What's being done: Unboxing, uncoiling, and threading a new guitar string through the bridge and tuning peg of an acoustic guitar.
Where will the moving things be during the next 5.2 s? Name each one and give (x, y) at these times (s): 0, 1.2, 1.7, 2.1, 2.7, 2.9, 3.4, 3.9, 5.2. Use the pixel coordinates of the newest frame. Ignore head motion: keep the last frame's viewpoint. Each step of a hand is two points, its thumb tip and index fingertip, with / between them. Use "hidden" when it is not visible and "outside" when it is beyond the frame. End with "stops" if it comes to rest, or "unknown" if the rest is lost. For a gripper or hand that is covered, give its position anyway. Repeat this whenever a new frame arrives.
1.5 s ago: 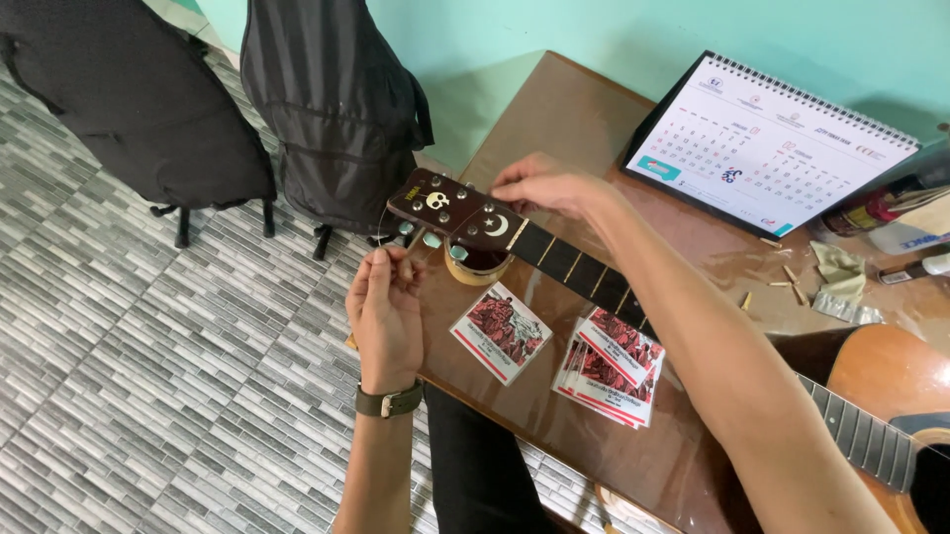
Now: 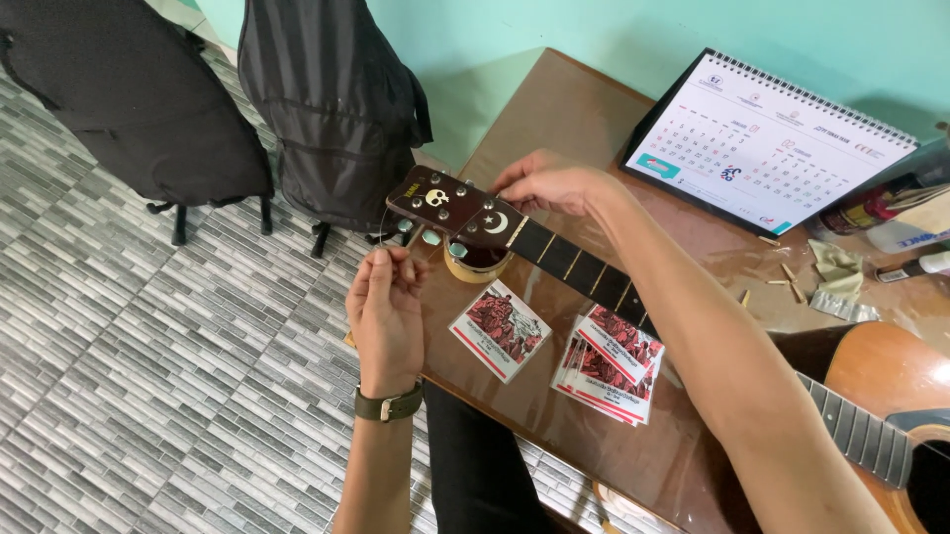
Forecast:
thin steel guitar string: (382, 237) (409, 245) (571, 139) (453, 104) (432, 121) (433, 117) (424, 112) (406, 135) (501, 201)
left hand: (377, 252)/(404, 252) (395, 255)/(424, 253) (570, 128)/(576, 122) (445, 88)/(448, 80) (422, 97)/(430, 94) (424, 96)/(432, 96) (406, 95)/(414, 93) (387, 125)/(391, 121) (488, 209)/(502, 206)

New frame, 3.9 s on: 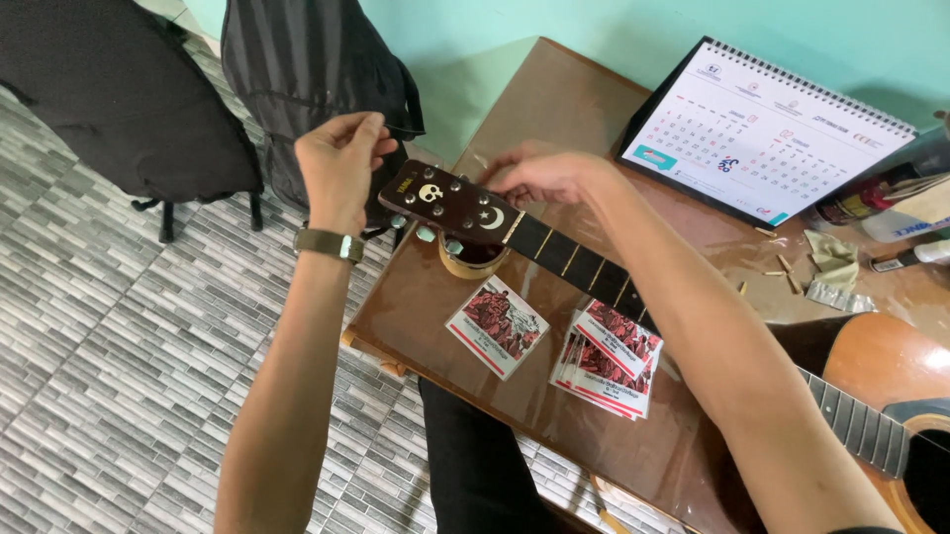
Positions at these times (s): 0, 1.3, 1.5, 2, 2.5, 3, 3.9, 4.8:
thin steel guitar string: (398, 129) (496, 196) (502, 199) (511, 202) stops
left hand: (378, 119)/(382, 115) (483, 205)/(497, 202) (492, 213)/(506, 204) (493, 241)/(517, 210) (504, 253)/(510, 202) (505, 255)/(516, 211) stops

